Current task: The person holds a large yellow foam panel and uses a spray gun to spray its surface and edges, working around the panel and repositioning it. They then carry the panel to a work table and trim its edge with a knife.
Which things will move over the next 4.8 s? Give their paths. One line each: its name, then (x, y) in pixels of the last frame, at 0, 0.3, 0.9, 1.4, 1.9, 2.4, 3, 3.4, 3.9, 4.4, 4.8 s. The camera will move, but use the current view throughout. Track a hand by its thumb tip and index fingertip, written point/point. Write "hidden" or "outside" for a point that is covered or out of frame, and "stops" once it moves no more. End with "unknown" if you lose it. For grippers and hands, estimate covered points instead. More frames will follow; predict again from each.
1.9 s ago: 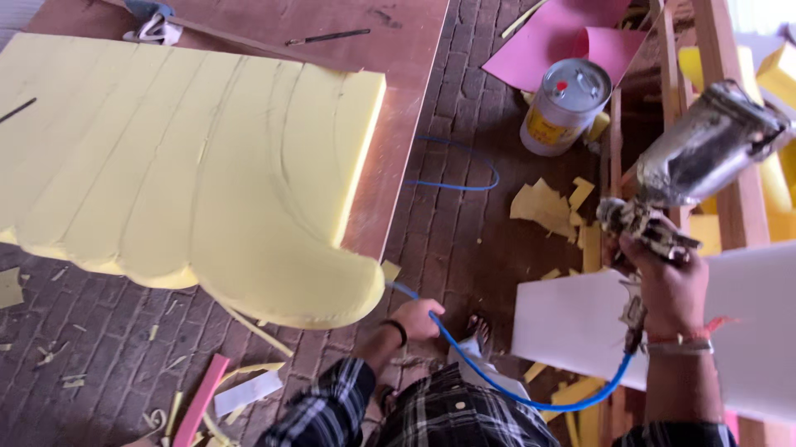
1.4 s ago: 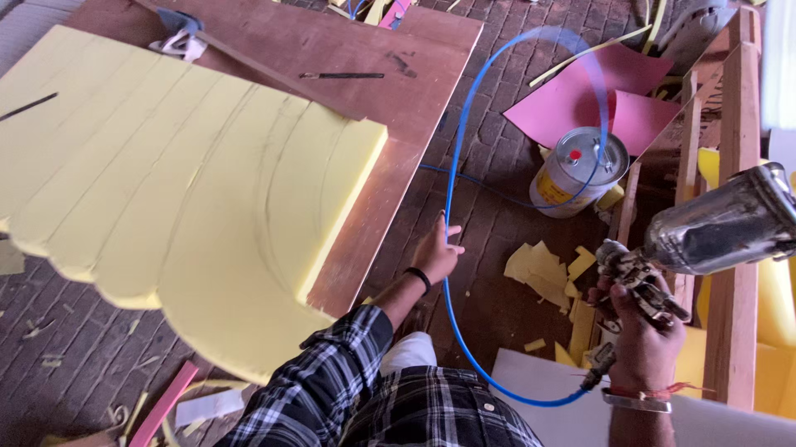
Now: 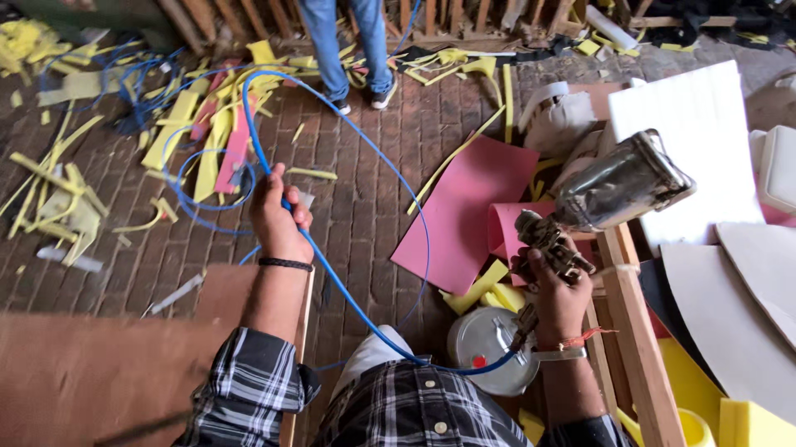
metal spray gun with cup: (578, 221) (560, 137) (585, 23) outside outside outside outside outside outside stops
blue air hose: (361, 313) (381, 196) (424, 67) outside outside outside outside outside outside stops
left hand: (270, 175)/(281, 168) (352, 84)/(360, 79) (460, 8)/(469, 13) outside outside outside outside outside outside outside outside
right hand: (536, 253)/(545, 229) (527, 167)/(542, 147) (551, 62)/(566, 52) outside outside outside outside outside outside outside outside

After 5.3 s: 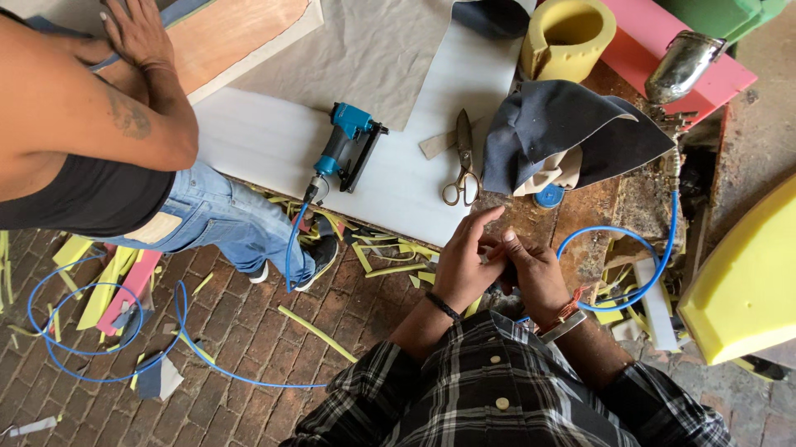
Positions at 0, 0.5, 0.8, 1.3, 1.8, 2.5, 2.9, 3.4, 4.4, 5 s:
left hand: (506, 249)/(501, 208) (510, 245)/(502, 208) (510, 250)/(507, 211) (511, 248)/(485, 204) (528, 291)/(548, 273) (617, 302)/(620, 299) (652, 304)/(665, 293) (671, 318)/(644, 278) (778, 397)/(792, 387) outside
right hand: (510, 231)/(491, 256) (512, 244)/(494, 256) (509, 246)/(493, 256) (512, 273)/(498, 240) (527, 297)/(513, 286) (772, 291)/(741, 285) outside (756, 285)/(728, 282) outside outside

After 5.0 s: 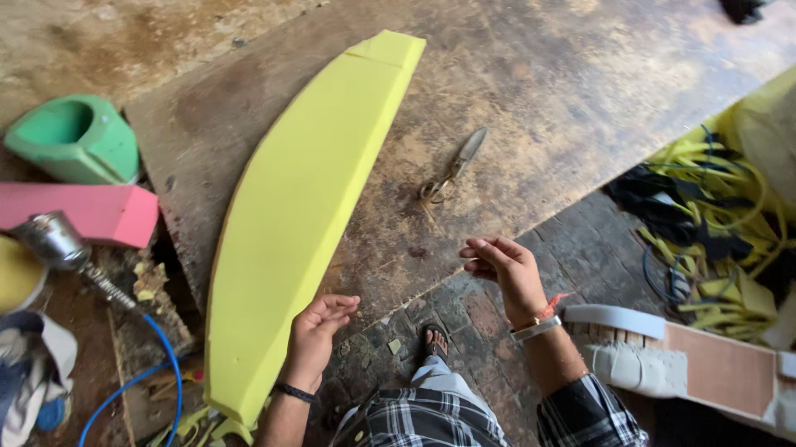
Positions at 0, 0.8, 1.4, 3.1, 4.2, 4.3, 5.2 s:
left hand: (342, 314)/(352, 303) (230, 382)/(235, 368) outside unknown
right hand: (482, 243)/(471, 241) (315, 274)/(310, 277) outside outside outside outside outside

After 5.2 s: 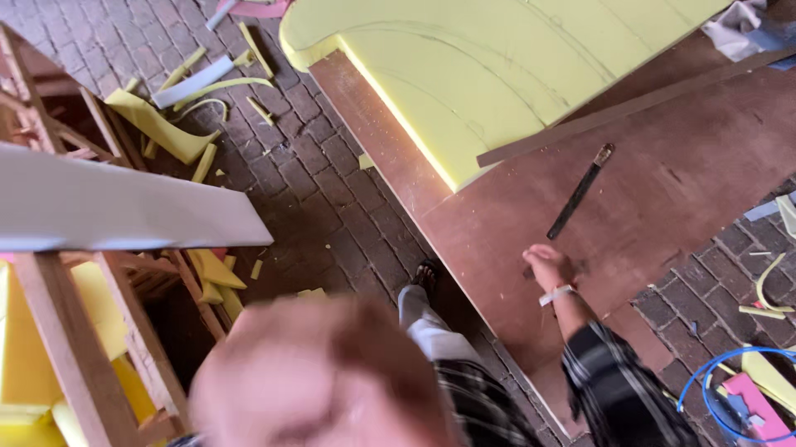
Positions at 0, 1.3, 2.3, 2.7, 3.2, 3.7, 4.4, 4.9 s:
long flat knife with wrapped handle: (581, 191) (494, 175) (316, 29) (235, 102) (172, 86) (226, 69) (241, 42) (241, 35)
left hand: (374, 403)/(388, 387) (311, 72)/(319, 79) (307, 51)/(314, 57) (300, 72)/(319, 75) (271, 53)/(282, 60) (325, 66)/(340, 75) (332, 84)/(369, 129) (335, 86)/(371, 130)
right hand: (524, 250)/(528, 251) (463, 199)/(468, 201) (348, 111)/(369, 108) (231, 157)/(237, 163) (205, 125)/(224, 133) (243, 106)/(257, 122) (253, 70)/(256, 89) (259, 64)/(267, 80)

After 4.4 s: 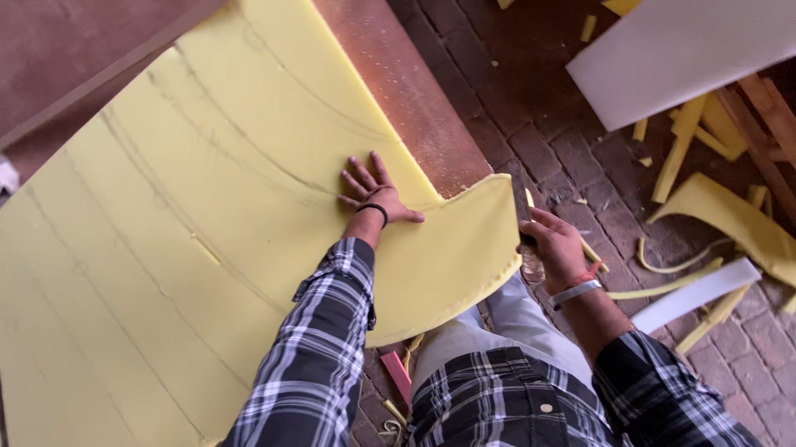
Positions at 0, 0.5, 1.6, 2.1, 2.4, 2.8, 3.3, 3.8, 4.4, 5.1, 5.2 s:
long flat knife with wrapped handle: (524, 221) (515, 222) (500, 220) (491, 245) (486, 246) (483, 249) (480, 249) (477, 232) (471, 252) (466, 264) (466, 247)
thin yellow foam offcut strip: hidden hidden hidden hidden hidden hidden (498, 177) (493, 178) (485, 181) (481, 185) (478, 185)
right hand: (524, 223)/(525, 210) (512, 228)/(506, 216) (494, 231)/(497, 217) (486, 243)/(494, 229) (482, 246)/(492, 230) (477, 251)/(491, 236) (473, 255)/(483, 241) (470, 248)/(479, 233) (465, 259)/(475, 243) (460, 267)/(468, 252) (459, 265)/(466, 250)

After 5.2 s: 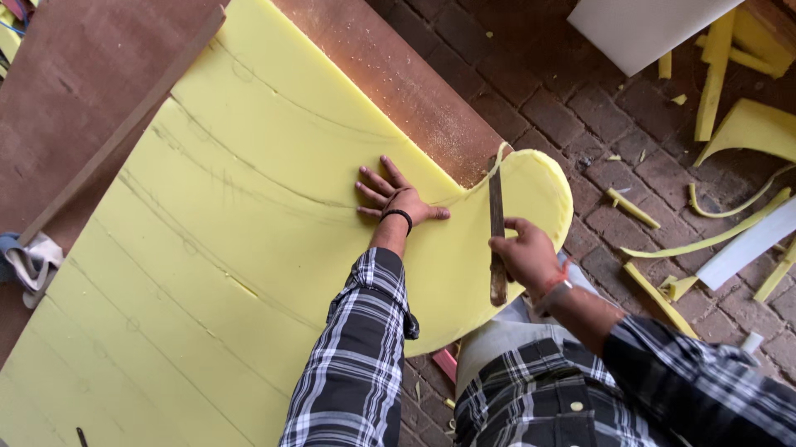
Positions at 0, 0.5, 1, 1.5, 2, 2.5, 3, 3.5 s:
long flat knife with wrapped handle: (498, 230) (496, 255) (488, 237) (480, 257) (466, 232) (520, 192) (485, 92) (423, 109)
thin yellow foam offcut strip: (498, 161) (497, 166) (489, 159) (487, 161) (474, 156) (523, 83) hidden hidden
left hand: (446, 217)/(378, 158) (447, 217)/(380, 157) (449, 213)/(379, 154) (449, 213)/(380, 153) (449, 212)/(380, 153) (442, 202)/(379, 146) (415, 226)/(390, 219) (388, 261)/(374, 253)
right hand: (493, 250)/(498, 233) (491, 255)/(494, 239) (485, 254)/(486, 243) (474, 252)/(471, 248) (464, 246)/(457, 248) (522, 203)/(512, 196) (497, 104)/(488, 113) (446, 113)/(437, 128)

